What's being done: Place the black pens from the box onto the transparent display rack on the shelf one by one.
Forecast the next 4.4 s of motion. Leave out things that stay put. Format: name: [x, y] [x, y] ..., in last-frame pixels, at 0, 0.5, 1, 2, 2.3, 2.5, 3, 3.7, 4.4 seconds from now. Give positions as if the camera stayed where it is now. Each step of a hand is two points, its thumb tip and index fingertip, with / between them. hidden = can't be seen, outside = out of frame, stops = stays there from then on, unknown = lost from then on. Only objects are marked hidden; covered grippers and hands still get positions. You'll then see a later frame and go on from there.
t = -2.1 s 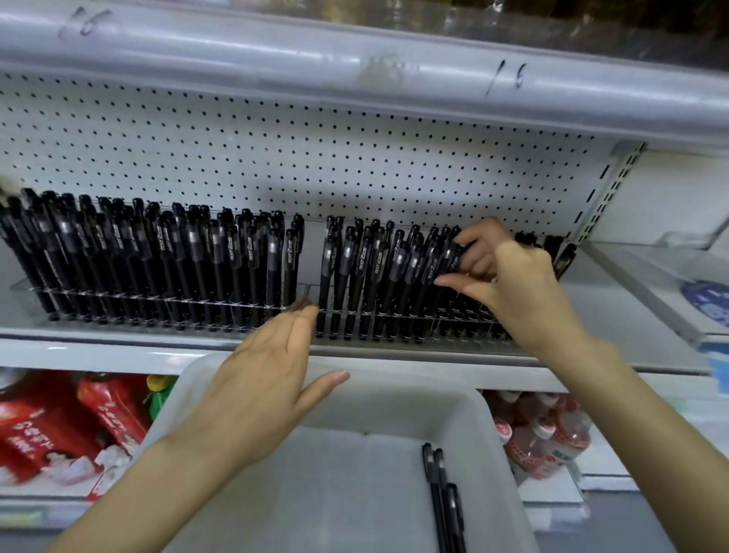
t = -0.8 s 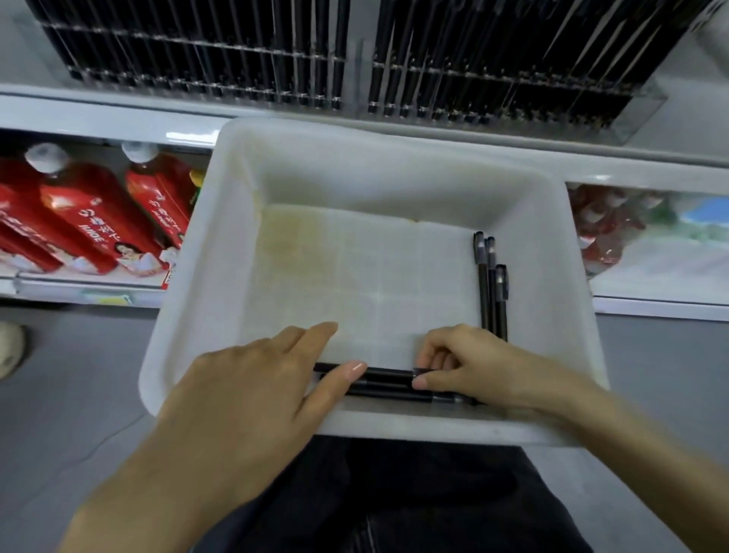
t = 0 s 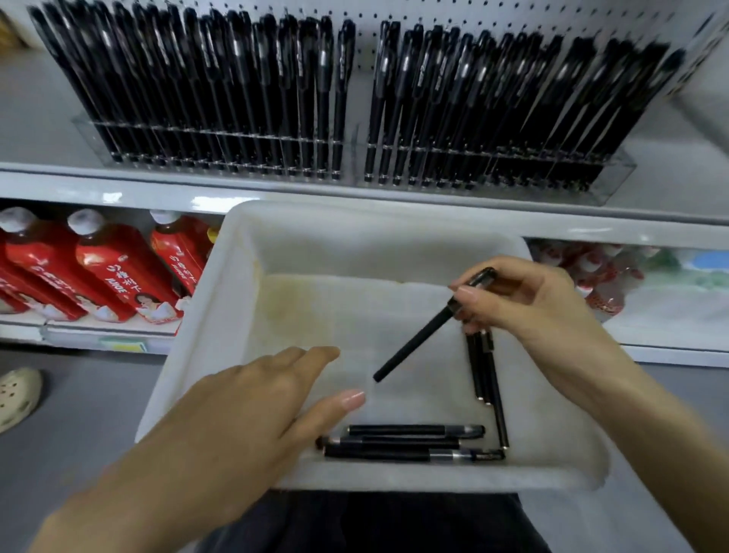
black pen: [434, 325] [633, 72] [590, 64] [531, 98] [524, 105] [534, 104] hidden hidden hidden
black pen: [496, 388] [496, 388] [496, 388] [496, 388] [496, 388] [496, 388] [496, 388] [496, 388] [441, 367]
left hand: [344, 418]/[360, 325] [413, 162]/[375, 122] [399, 184]/[356, 167] [412, 194]/[362, 159] [414, 193]/[366, 152] [416, 187]/[373, 129] [378, 240]/[352, 195] [374, 247]/[338, 201] [375, 247]/[342, 199]
right hand: [458, 295]/[452, 289] [680, 27]/outside [607, 31]/outside [546, 69]/[554, 33] [540, 71]/[543, 48] [560, 65]/[571, 25] [450, 332]/[470, 283] [421, 325]/[437, 291] [413, 321]/[420, 313]

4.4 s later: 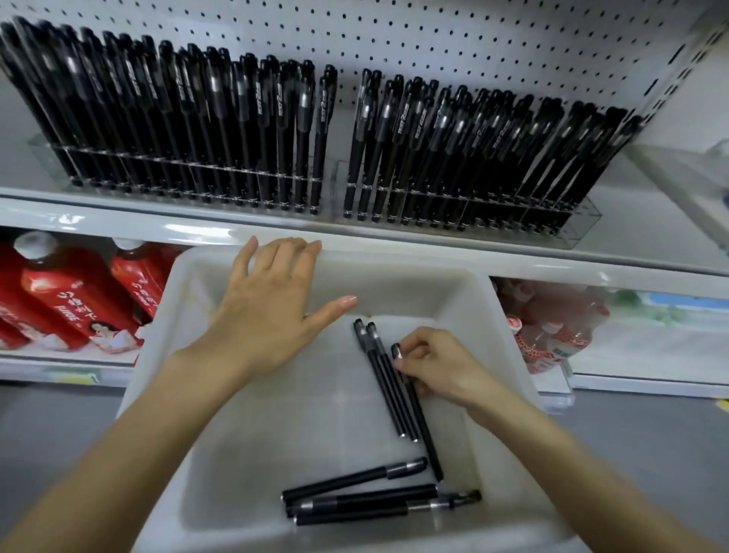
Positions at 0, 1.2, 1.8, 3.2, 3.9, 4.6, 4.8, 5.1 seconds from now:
black pen: [418, 413] [615, 101] [546, 135] hidden hidden hidden hidden hidden
black pen: [393, 382] [393, 382] [393, 382] [396, 383] [462, 261] [594, 127] [563, 150] [545, 162]
left hand: [352, 293]/[319, 237] [361, 196]/[342, 185] [361, 222]/[333, 201] [344, 278]/[319, 245] [360, 215]/[331, 173] [362, 230]/[324, 199] [359, 232]/[321, 203] [361, 234]/[326, 195]
right hand: [390, 362]/[397, 354] [625, 74]/[689, 32] [547, 123]/[565, 92] [364, 360]/[382, 340] [444, 234]/[450, 172] [590, 119]/[641, 71] [551, 144]/[580, 102] [543, 159]/[558, 117]

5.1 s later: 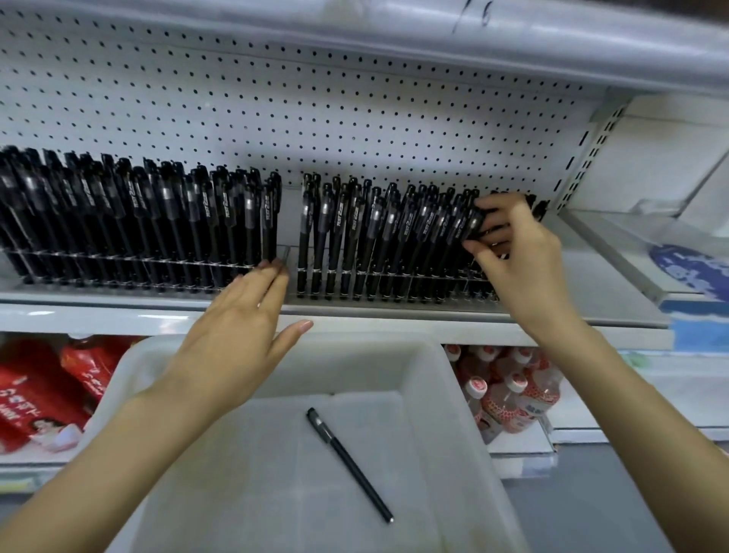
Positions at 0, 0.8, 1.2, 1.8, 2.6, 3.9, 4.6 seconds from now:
black pen: [350, 465] [350, 469] [349, 429] [520, 220] [480, 238] hidden hidden
black pen: outside outside outside outside outside [317, 552] [445, 310]
left hand: [306, 319]/[276, 279] [253, 376]/[249, 321] [262, 350]/[247, 304] [303, 315]/[280, 275] [308, 320]/[285, 276] [203, 495]/[176, 409] [434, 342]/[432, 338]
right hand: [468, 241]/[474, 206] [301, 444]/[329, 430] [320, 388]/[328, 389] [532, 198]/[577, 171] [489, 220]/[496, 198] outside/[326, 547] [480, 285]/[485, 262]

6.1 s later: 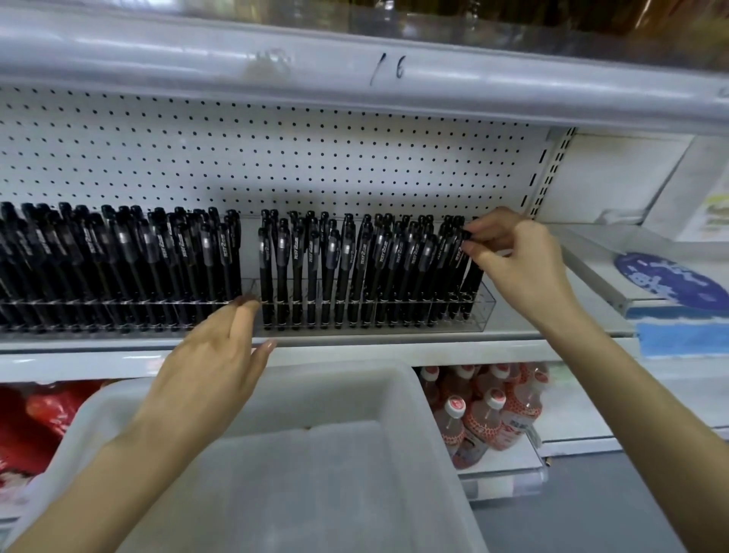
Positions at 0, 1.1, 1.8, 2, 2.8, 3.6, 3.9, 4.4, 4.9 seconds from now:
black pen: hidden outside [334, 475] [370, 437] [465, 318] [477, 263] [463, 270] hidden hidden
left hand: [265, 350]/[247, 322] outside/[102, 515] [250, 440]/[273, 438] [309, 364]/[333, 357] [338, 329]/[333, 293] [278, 361]/[242, 294] [279, 359]/[243, 292] [271, 387]/[230, 313] outside
right hand: [463, 239]/[461, 230] outside [339, 477]/[335, 503] [370, 433]/[368, 464] [461, 291]/[464, 275] [475, 256]/[483, 223] [463, 268]/[469, 233] [461, 284]/[474, 247] outside

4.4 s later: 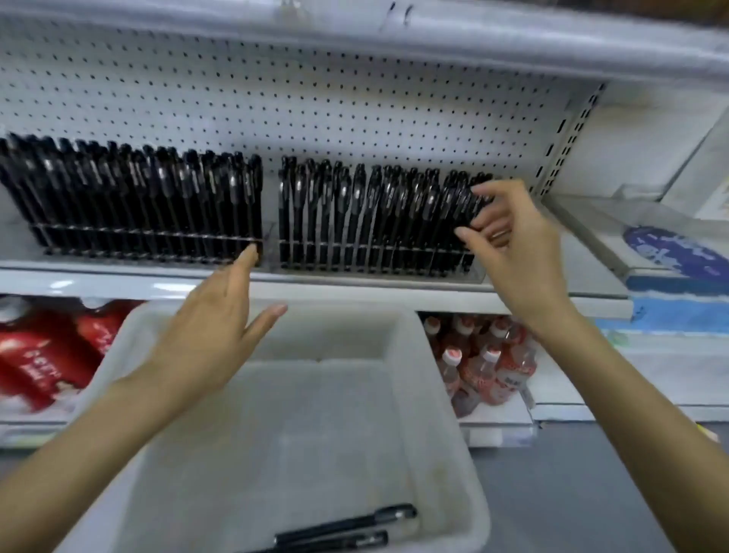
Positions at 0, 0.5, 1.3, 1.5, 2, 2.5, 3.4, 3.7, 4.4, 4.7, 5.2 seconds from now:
black pen: [345, 526] [345, 526] [343, 513] [315, 459] [352, 365] [444, 261] [491, 219] [481, 226] hidden hidden hidden
black pen: [330, 545] [330, 545] [330, 545] [330, 545] [330, 545] [330, 545] [330, 545] [330, 545] [330, 545] [330, 545] outside
left hand: [284, 306]/[251, 245] [188, 501]/[183, 420] [194, 485]/[195, 433] [231, 454]/[254, 409] [333, 343]/[309, 382] [410, 296]/[403, 309] [302, 281]/[261, 242] [305, 276]/[259, 247] [303, 344]/[277, 278] outside/[211, 535] outside/[213, 520]
right hand: [456, 228]/[470, 194] [294, 510]/[319, 525] [300, 515]/[309, 514] [287, 473]/[292, 464] [356, 373]/[366, 370] [465, 234]/[475, 204] [485, 210]/[507, 181] [478, 215]/[494, 181] [416, 271]/[424, 246] [306, 512]/[333, 534] outside

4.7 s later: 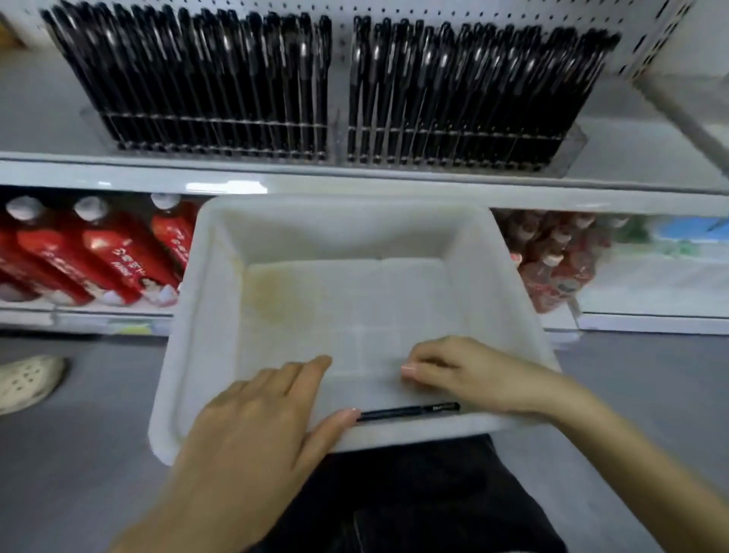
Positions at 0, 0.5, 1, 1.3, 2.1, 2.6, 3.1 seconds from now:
black pen: [399, 413] [370, 407] [392, 303] [446, 229] [645, 49] [599, 97] [593, 93]
left hand: [349, 398]/[322, 380] [332, 388]/[320, 371] [373, 297]/[370, 283] [409, 253]/[420, 255] [374, 156]/[335, 133] [367, 162]/[334, 136] [369, 152]/[340, 118]
right hand: [396, 370]/[417, 390] [397, 405]/[403, 411] [403, 310]/[405, 298] [476, 214]/[484, 195] [662, 28]/outside [604, 91]/[625, 54] [597, 90]/[622, 39]

